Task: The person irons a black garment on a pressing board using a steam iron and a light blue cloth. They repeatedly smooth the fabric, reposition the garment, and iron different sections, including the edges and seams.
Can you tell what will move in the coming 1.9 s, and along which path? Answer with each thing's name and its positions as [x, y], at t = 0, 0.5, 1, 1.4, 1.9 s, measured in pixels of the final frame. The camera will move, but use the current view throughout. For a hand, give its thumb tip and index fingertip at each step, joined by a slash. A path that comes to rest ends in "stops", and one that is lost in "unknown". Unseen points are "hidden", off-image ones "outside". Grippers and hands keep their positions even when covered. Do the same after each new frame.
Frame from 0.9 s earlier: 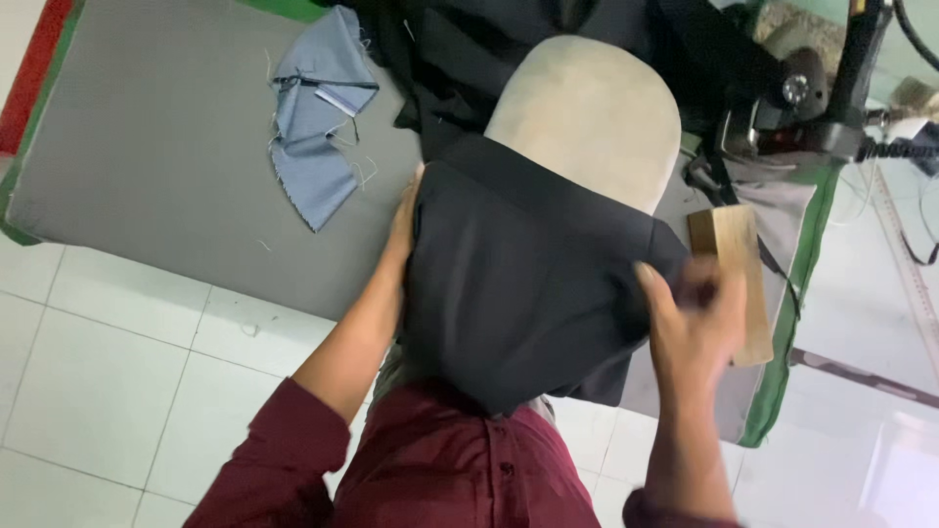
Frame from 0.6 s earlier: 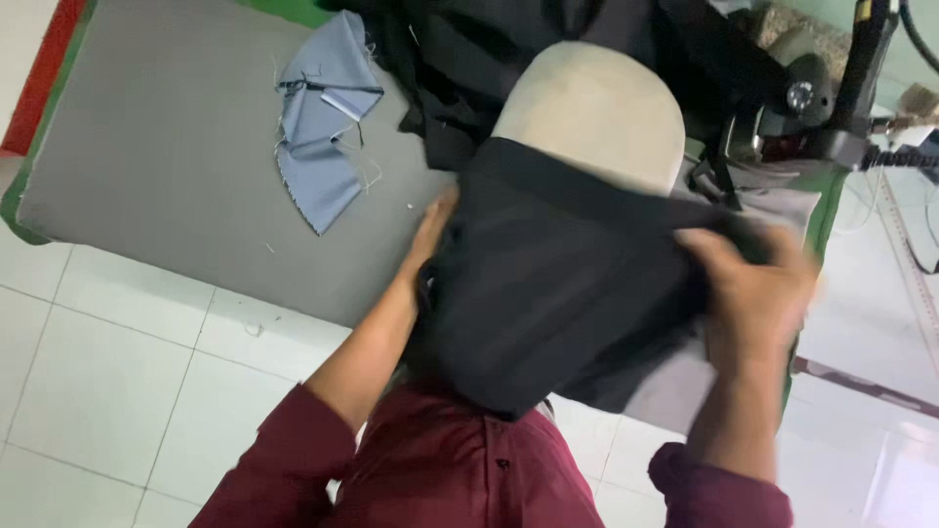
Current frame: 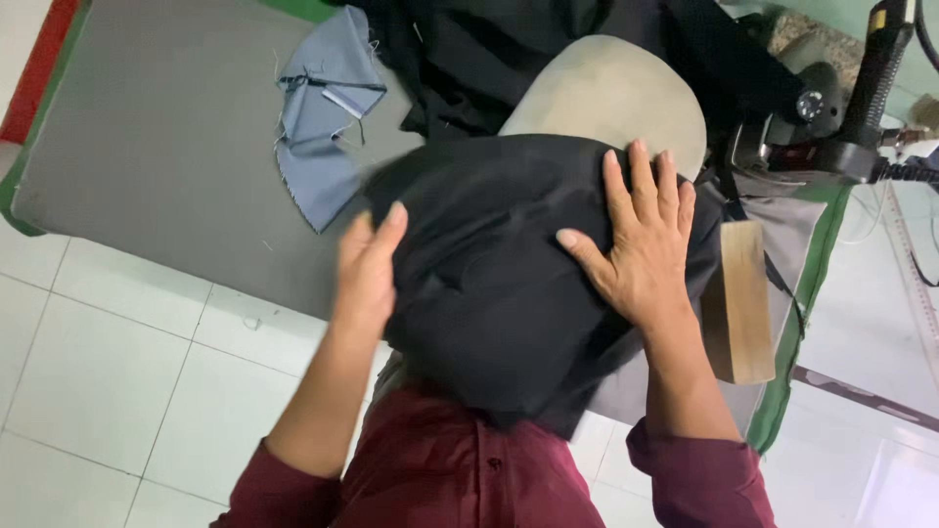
black garment: [521, 276] [507, 261] [268, 451] [446, 295] [459, 264]
left hand: [401, 213]/[382, 218] [424, 227]/[413, 196] [152, 415]/[147, 380] [396, 208]/[389, 183] [416, 127]/[395, 140]
right hand: [562, 240]/[611, 162] [575, 232]/[649, 159] [484, 479]/[498, 429] [579, 328]/[602, 341] [611, 294]/[606, 303]

